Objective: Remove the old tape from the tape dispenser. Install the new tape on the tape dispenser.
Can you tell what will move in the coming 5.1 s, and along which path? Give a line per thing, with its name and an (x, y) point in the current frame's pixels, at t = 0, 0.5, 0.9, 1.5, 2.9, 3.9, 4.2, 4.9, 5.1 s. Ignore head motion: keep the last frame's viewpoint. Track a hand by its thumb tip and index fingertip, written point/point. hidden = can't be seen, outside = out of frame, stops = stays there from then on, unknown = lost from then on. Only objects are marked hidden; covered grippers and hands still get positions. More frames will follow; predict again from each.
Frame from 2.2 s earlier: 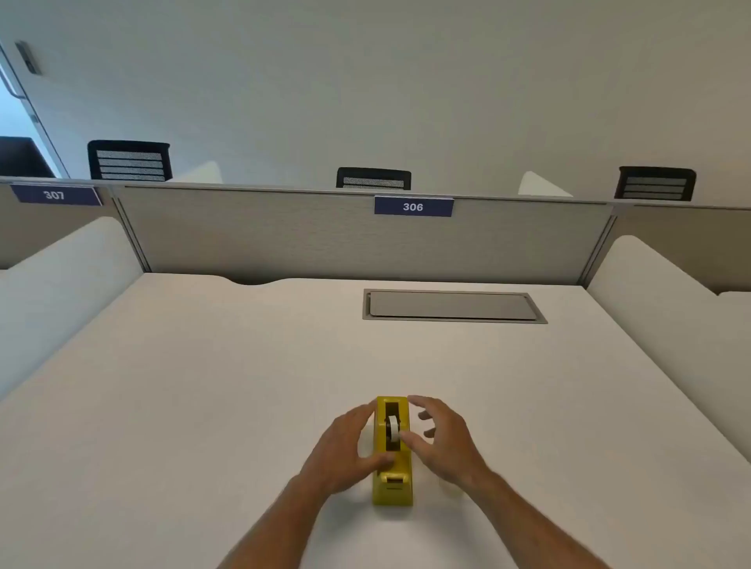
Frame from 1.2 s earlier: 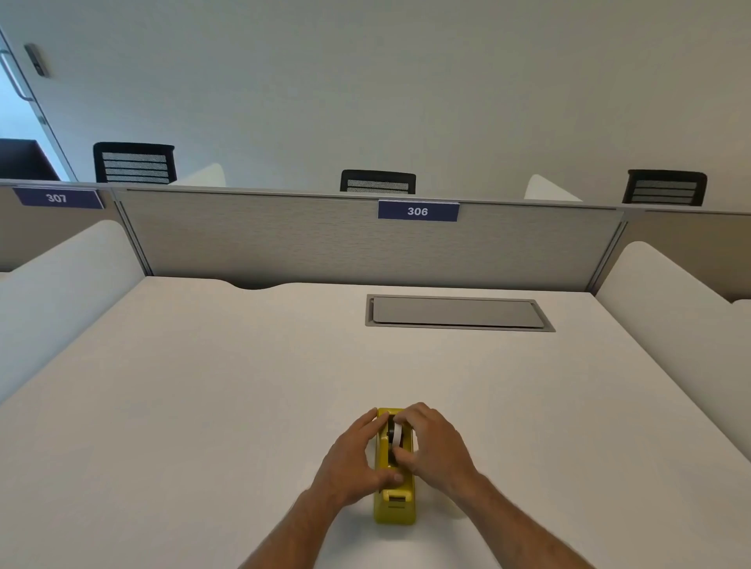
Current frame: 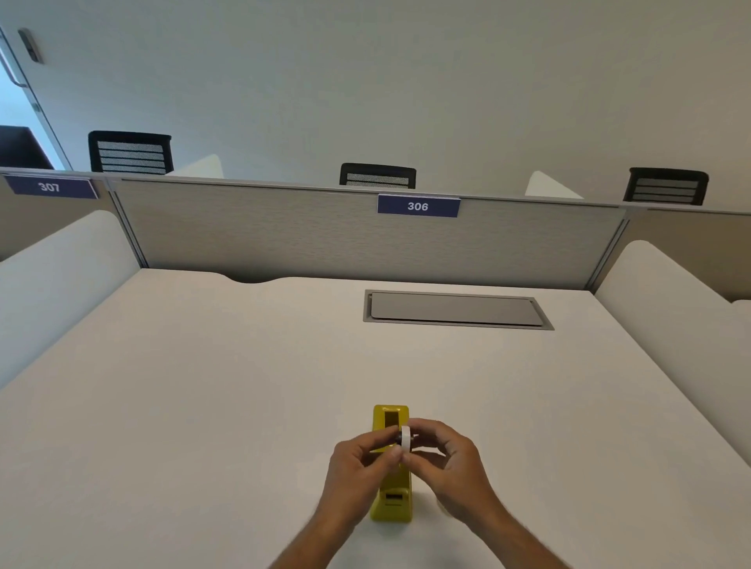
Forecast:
thin white tape roll: (406, 439) (404, 446) (405, 446) (406, 444) (446, 452) (443, 453) hidden hidden hidden
black tape spindle: (402, 440) (408, 448) (410, 451) (406, 472) (401, 440) (404, 447) stops
full clear tape roll: (448, 504) (448, 504) (448, 504) (448, 504) (448, 504) (445, 477) (432, 462) (420, 451) (416, 453)
left hand: (395, 450)/(399, 427) (402, 452)/(407, 438) (408, 452)/(407, 439) (413, 452)/(389, 420) (407, 452)/(399, 432) (409, 453)/(400, 437) stops
right hand: (402, 455)/(404, 426) (402, 466)/(404, 436) (408, 465)/(406, 440) (403, 485)/(402, 414) (433, 472)/(444, 444) (435, 492)/(434, 465) (422, 457)/(427, 441) (413, 456)/(414, 428) (413, 467)/(410, 431)

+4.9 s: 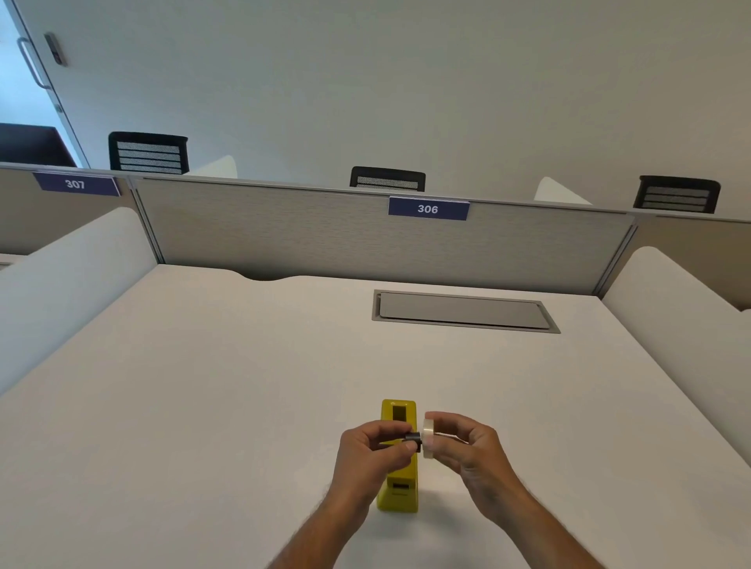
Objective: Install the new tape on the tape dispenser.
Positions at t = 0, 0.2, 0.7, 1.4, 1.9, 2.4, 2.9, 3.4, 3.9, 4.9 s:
black tape spindle: (413, 439) (414, 439) (414, 444) (415, 446) (408, 436) (407, 435) (397, 423) (395, 426) stops
full clear tape roll: (428, 438) (425, 440) (424, 447) (420, 448) (414, 436) (413, 436) (401, 421) (399, 424) stops
left hand: (413, 447)/(411, 428) (414, 448)/(412, 429) (413, 449)/(412, 429) (412, 451)/(417, 435) (408, 443)/(407, 427) (403, 442)/(407, 420) (394, 435)/(395, 408) (392, 437)/(394, 409) (392, 436)/(392, 399) (396, 437)/(386, 384)
right hand: (421, 445)/(422, 420) (420, 456)/(418, 423) (418, 458)/(415, 430) (415, 465)/(413, 434) (410, 455)/(414, 424) (405, 435)/(406, 420) (396, 426)/(400, 416) (392, 434)/(401, 420) (395, 437)/(402, 419) (398, 441)/(402, 424)

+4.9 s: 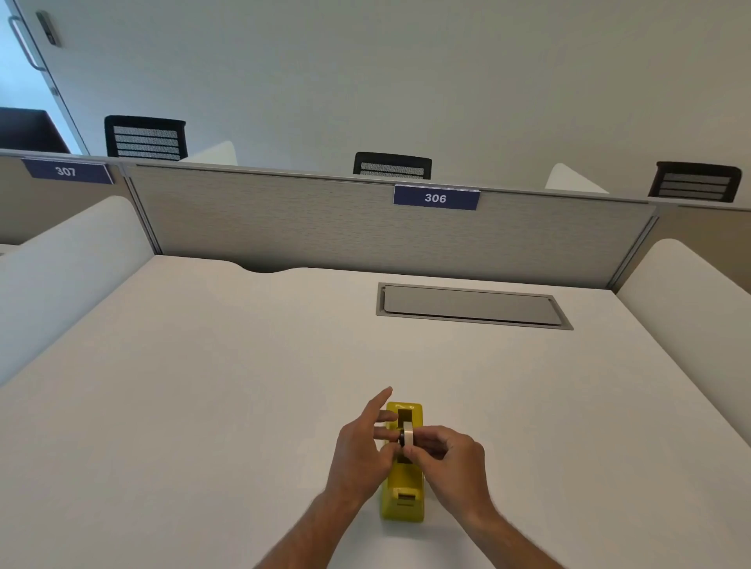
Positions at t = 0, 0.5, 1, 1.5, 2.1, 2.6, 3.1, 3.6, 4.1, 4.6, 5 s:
right hand: (404, 448)/(408, 430) (403, 436)/(405, 422) (401, 433)/(403, 424) (402, 441)/(400, 419) (411, 437)/(401, 430) (407, 442)/(399, 429) (406, 444)/(398, 420) (406, 439)/(402, 435) (410, 435)/(404, 431) (406, 442)/(402, 431) (408, 433)/(401, 426)

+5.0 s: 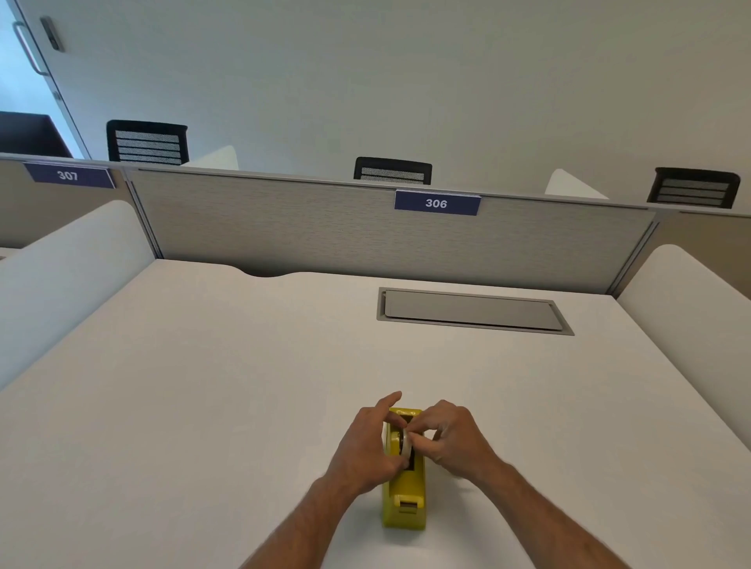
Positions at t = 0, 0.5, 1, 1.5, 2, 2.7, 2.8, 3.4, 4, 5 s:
left hand: (413, 456)/(398, 390) (414, 461)/(398, 390) (415, 458)/(399, 390) (414, 458)/(400, 391) (415, 459)/(403, 391) (414, 458)/(403, 393) (413, 458)/(403, 392) (414, 460)/(404, 392) (415, 459)/(406, 392) (412, 459)/(408, 407)
right hand: (410, 440)/(403, 433) (407, 456)/(402, 430) (408, 446)/(401, 434) (406, 452)/(404, 432) (406, 446)/(401, 434) (405, 454)/(402, 431) (406, 451)/(400, 430) (409, 434)/(402, 430) (406, 449)/(401, 431) (408, 439)/(407, 436)

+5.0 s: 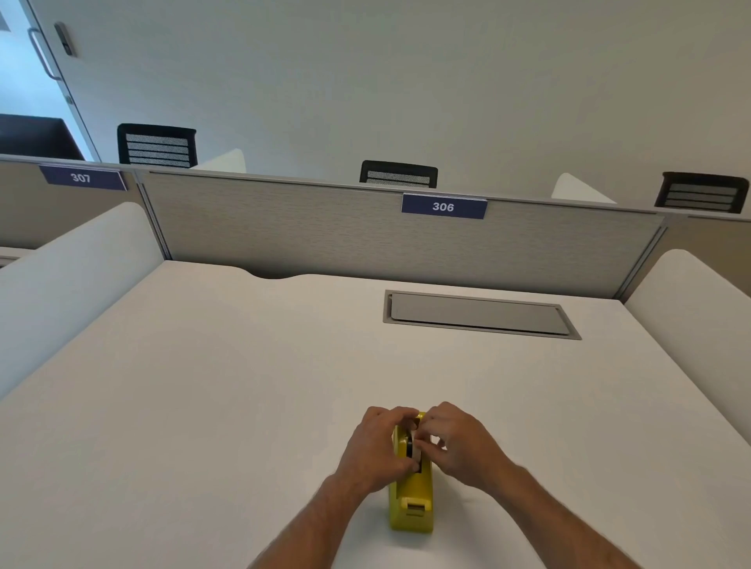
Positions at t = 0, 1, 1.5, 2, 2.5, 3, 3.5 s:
left hand: (419, 462)/(415, 409) (419, 477)/(406, 407) (415, 482)/(404, 406) (420, 483)/(402, 407) (416, 482)/(401, 408) stops
right hand: (416, 441)/(415, 439) (417, 432)/(419, 434) (413, 459)/(416, 457) (406, 485)/(410, 474) (409, 500)/(409, 490) (417, 520)/(418, 516) (417, 524)/(414, 511)

